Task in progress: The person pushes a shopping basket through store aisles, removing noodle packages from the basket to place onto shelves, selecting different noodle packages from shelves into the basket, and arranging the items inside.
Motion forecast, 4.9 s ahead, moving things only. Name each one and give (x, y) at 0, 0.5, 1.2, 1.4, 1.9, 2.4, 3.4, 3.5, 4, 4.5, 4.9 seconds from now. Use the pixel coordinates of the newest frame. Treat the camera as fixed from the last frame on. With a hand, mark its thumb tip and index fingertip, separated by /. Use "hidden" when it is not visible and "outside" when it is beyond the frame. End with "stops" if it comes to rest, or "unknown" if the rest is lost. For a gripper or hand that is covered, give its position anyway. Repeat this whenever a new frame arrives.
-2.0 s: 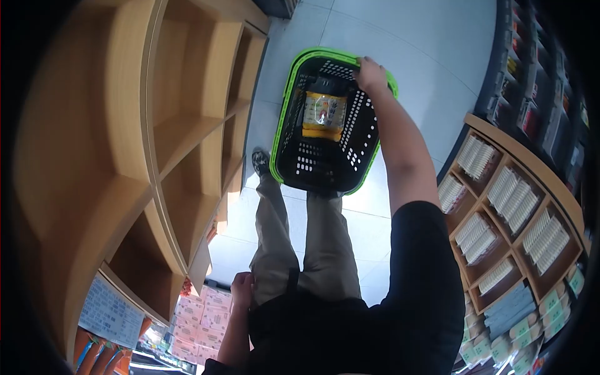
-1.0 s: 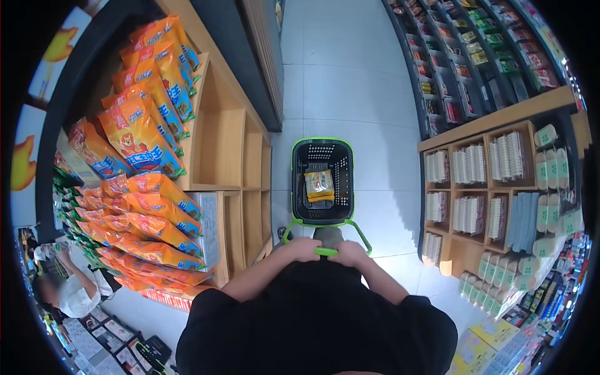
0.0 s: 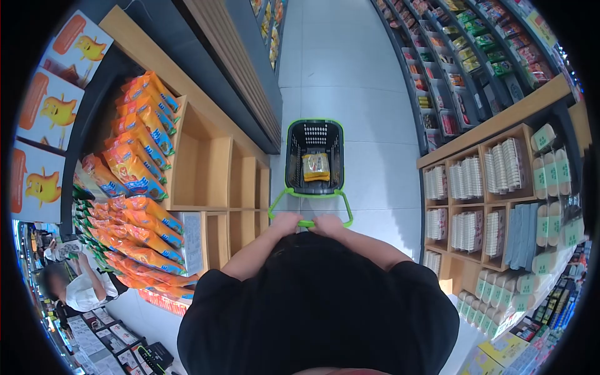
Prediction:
black and green wheeled shopping basket: (315, 159) (316, 95) (309, 26) (311, 15) outside outside outside outside outside stops
left hand: (295, 226)/(301, 221) (297, 167)/(298, 167) (300, 78)/(296, 80) (304, 63)/(299, 65) (306, 35)/(302, 38) (297, 16)/(293, 18) (287, 1)/(288, 0) outside outside outside outside
right hand: (310, 230)/(317, 226) (332, 171)/(340, 167) (335, 80)/(338, 80) (335, 61)/(337, 62) (334, 36)/(336, 37) (317, 11)/(323, 15) outside/(308, 1) outside/(306, 0) outside/(299, 1) stops

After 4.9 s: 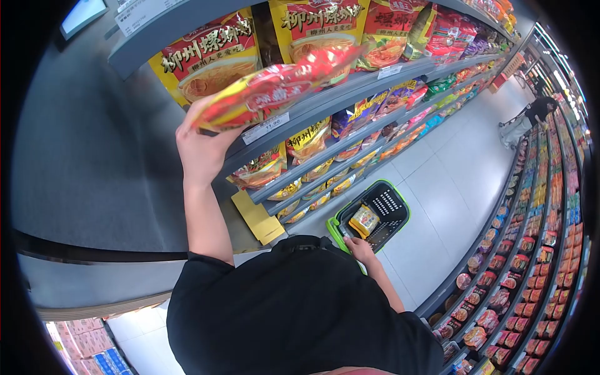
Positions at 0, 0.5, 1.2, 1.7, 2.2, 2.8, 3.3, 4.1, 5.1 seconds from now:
black and green wheeled shopping basket: (372, 217) (359, 232) stops
red and yellow luosifen noodle bag: (277, 89) (318, 168) (367, 191) (411, 211) (416, 223) (415, 225) (415, 228) (402, 197) (398, 198)
left hand: (244, 122)/(230, 101) (288, 158)/(269, 124) (352, 208)/(353, 185) (386, 272)/(413, 229) (380, 285)/(409, 281) (378, 286)/(403, 282) (378, 288)/(403, 283) (365, 237)/(375, 211) unknown
right hand: (346, 238)/(350, 246) (359, 219)/(364, 212) (378, 228)/(380, 212) (410, 217)/(390, 203) (402, 218)/(385, 219) (401, 218)/(383, 217) (402, 219)/(384, 216) (428, 218)/(426, 213) (424, 218)/(422, 213)

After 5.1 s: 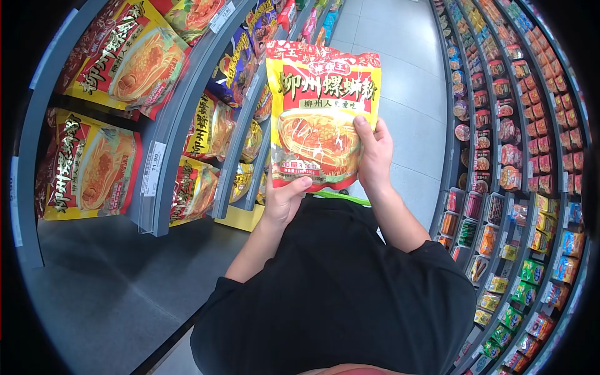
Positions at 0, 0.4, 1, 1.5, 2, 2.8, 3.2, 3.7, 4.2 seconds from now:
black and green wheeled shopping basket: (339, 193) (339, 193) (339, 193) (343, 124) (342, 120) (340, 111) (345, 102) (356, 72) (356, 37)
red and yellow luosifen noodle bag: (322, 117) (322, 118) (329, 154) (349, 124) (338, 159) (351, 85) stops
right hand: (361, 117)/(357, 113) (362, 119)/(358, 114) (376, 123)/(376, 95) (362, 130)/(363, 129) (341, 165)/(340, 164) (334, 209)/(338, 211) (345, 191)/(347, 190) (350, 148)/(359, 153) (366, 93)/(372, 98)

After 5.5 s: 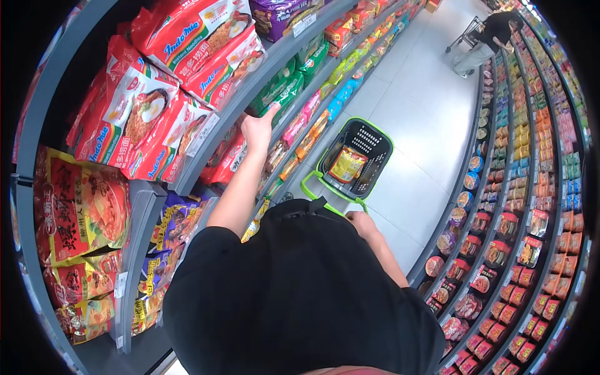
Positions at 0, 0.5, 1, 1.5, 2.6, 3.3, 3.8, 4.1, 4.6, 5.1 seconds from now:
black and green wheeled shopping basket: (354, 159) (347, 154) (343, 155) (372, 130) stops
green instant noodle multipack: (276, 94) (285, 92) (287, 86) (291, 84) (343, 158) stops
left hand: (281, 105)/(249, 100) (266, 86)/(252, 86) (266, 91)/(255, 92) (273, 106)/(255, 102) (312, 149)/(322, 140) stops
right hand: (342, 218)/(347, 220) (340, 214)/(343, 210) (336, 209)/(341, 205) (328, 190)/(334, 183) (380, 164)/(372, 156) (377, 167)/(363, 163) unknown

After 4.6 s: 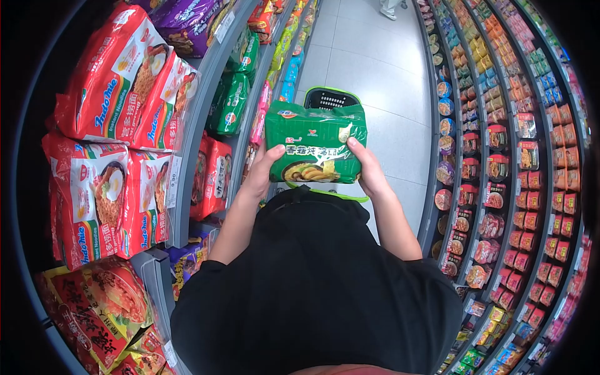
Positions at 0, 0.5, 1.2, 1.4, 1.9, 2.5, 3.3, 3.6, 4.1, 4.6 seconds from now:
black and green wheeled shopping basket: (332, 100) (332, 100) (332, 100) (332, 100) (332, 100) (332, 100) (332, 122) (331, 113) (330, 113) (339, 102)
green instant noodle multipack: (315, 144) (316, 144) (376, 164) (375, 165) (371, 158) (309, 136) (345, 141) (345, 137) (324, 142) (331, 81)
left hand: (281, 147)/(285, 132) (280, 148)/(284, 131) (380, 227)/(393, 224) (379, 230)/(390, 225) (367, 199)/(394, 184) (265, 123)/(309, 115) (321, 194)/(309, 194) (318, 209)/(306, 202) (315, 213)/(308, 208) (316, 194)/(313, 191)
right hand: (351, 140)/(338, 137) (351, 139)/(339, 136) (350, 126)/(326, 122) (351, 132)/(330, 128) (362, 133)/(336, 125) (394, 149)/(401, 129) (355, 144)/(357, 141) (355, 145)/(356, 140) (326, 152)/(325, 153) (339, 187)/(340, 189)

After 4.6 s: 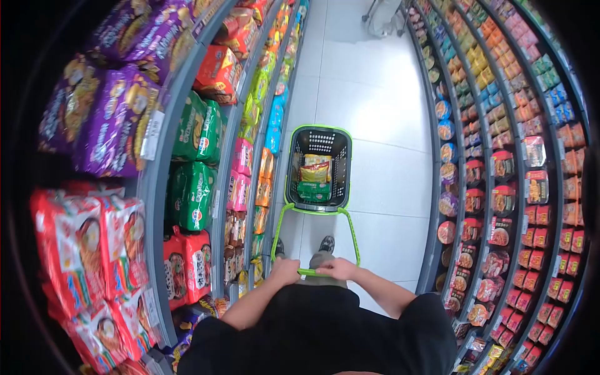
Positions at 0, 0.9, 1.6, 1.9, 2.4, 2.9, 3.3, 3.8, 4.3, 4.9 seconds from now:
black and green wheeled shopping basket: (319, 169) (307, 112) (331, 48) (336, 30) (321, 6) outside (309, 1) outside outside outside
orange and yellow instant noodle multipack: hidden hidden (274, 41) (274, 41) (274, 41) (274, 41) (274, 41) (276, 33) (309, 34) outside
left hand: (298, 274)/(295, 270) (306, 199)/(299, 195) (309, 125)/(303, 125) (313, 98)/(309, 97) (310, 57)/(303, 59) (279, 25)/(269, 44) (259, 37)/(253, 42) (272, 32)/(264, 36) (301, 29)/(298, 35) outside
right hand: (318, 272)/(322, 269) (329, 203)/(339, 203) (331, 128)/(339, 133) (336, 99)/(343, 106) (340, 68)/(346, 75) (343, 54)/(348, 60) (346, 59)/(347, 64) (344, 55)/(346, 61) (339, 29)/(343, 25) outside

